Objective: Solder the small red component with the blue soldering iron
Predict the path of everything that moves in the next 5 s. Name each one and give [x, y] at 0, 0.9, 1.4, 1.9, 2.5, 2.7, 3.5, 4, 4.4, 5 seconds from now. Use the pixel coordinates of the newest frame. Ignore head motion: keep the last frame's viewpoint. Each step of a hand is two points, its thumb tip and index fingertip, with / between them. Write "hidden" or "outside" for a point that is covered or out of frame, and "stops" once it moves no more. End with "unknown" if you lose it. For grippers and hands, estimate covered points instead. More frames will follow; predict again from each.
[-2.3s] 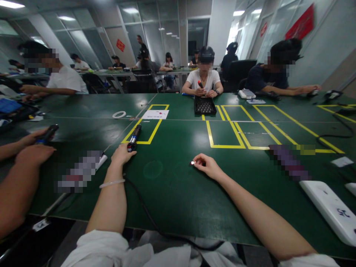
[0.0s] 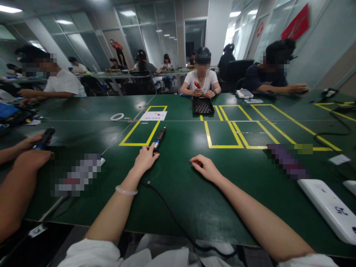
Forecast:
blue and black corded soldering iron: [158, 142] [128, 140] [128, 143] [128, 143] [128, 143] [128, 143] [150, 142] [163, 142] [187, 149] [190, 151]
left hand: [159, 154]/[155, 144] [127, 149]/[124, 151] [187, 161]/[189, 157] [190, 162]/[190, 164] [190, 167]/[190, 164] [179, 156]/[179, 150] unknown

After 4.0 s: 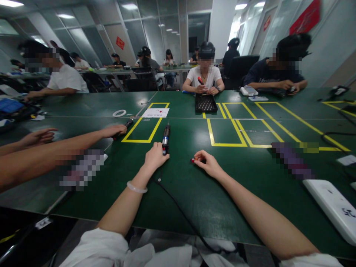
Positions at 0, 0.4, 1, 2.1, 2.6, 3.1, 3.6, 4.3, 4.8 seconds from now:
blue and black corded soldering iron: [166, 139] [191, 146] [193, 148] [149, 138] [128, 138] stops
left hand: [169, 155]/[163, 147] [190, 165]/[188, 152] [193, 166]/[191, 151] [149, 150]/[145, 142] [128, 150]/[123, 142] [126, 147]/[122, 147] [175, 152]/[177, 148] [193, 161]/[192, 161] [191, 160]/[191, 158]

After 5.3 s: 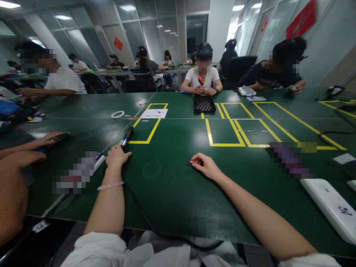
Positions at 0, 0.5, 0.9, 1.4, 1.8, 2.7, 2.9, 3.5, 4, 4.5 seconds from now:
blue and black corded soldering iron: [126, 139] [129, 139] [153, 139] [188, 147] [190, 148] [179, 143] [156, 140] [128, 139] [129, 137] [126, 141]
left hand: [131, 151]/[122, 146] [135, 152]/[126, 146] [157, 154]/[151, 146] [189, 165]/[187, 150] [189, 166]/[190, 151] [176, 159]/[175, 146] [155, 152]/[152, 143] [127, 151]/[123, 144] [131, 144]/[130, 144] [191, 161]/[192, 156]

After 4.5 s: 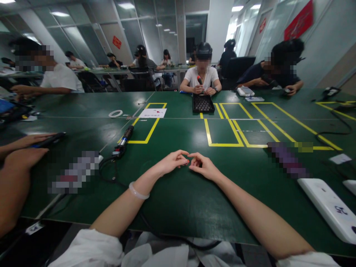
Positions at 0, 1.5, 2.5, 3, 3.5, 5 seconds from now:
blue and black corded soldering iron: [123, 141] [123, 140] [181, 147] [188, 149] [188, 149] [128, 139]
left hand: [189, 162]/[191, 156] [126, 153]/[120, 147] [181, 165]/[180, 152] [188, 169]/[186, 155] [189, 167]/[186, 153] [128, 151]/[121, 144]

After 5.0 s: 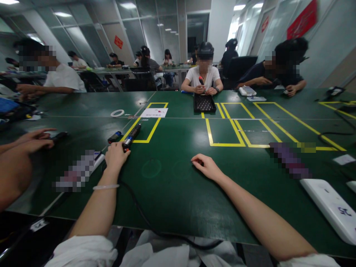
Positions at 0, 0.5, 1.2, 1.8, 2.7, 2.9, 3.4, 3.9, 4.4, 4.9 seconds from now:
blue and black corded soldering iron: [130, 139] [133, 135] [128, 140] [128, 140] [129, 140] [132, 140] [167, 141] [188, 148] stops
left hand: [130, 150]/[123, 143] [137, 142]/[134, 141] [190, 161]/[192, 161] [191, 164]/[190, 162] [131, 153]/[125, 146] [137, 152]/[129, 145] [168, 157]/[166, 146] [187, 167]/[187, 153] [187, 167]/[187, 152] [190, 166]/[187, 152]

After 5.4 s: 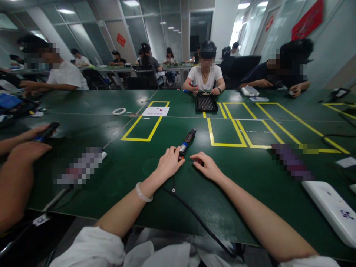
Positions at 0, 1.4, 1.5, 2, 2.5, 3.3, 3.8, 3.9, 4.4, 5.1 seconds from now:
blue and black corded soldering iron: [186, 144] [129, 134] [126, 138] [126, 138] [126, 138] [126, 138] [126, 138] [126, 138] [126, 136] [129, 134]
small red component: hidden hidden hidden hidden [193, 160] [193, 159] [192, 160] [193, 159] [197, 154] [197, 154]
left hand: [184, 160]/[182, 148] [131, 141]/[129, 140] [146, 141]/[146, 140] [193, 163]/[195, 155] [193, 159]/[192, 161] [193, 162]/[191, 158] [191, 161]/[191, 160] [183, 154]/[184, 153] [133, 145]/[124, 143] [134, 145]/[124, 143]
right hand: [195, 163]/[190, 159] [195, 162]/[192, 161] [195, 162]/[192, 161] [195, 162]/[193, 156] [193, 163]/[194, 161] [194, 162]/[194, 159] [194, 164]/[193, 161] [194, 162]/[193, 160] [198, 156]/[199, 154] [199, 155]/[199, 153]

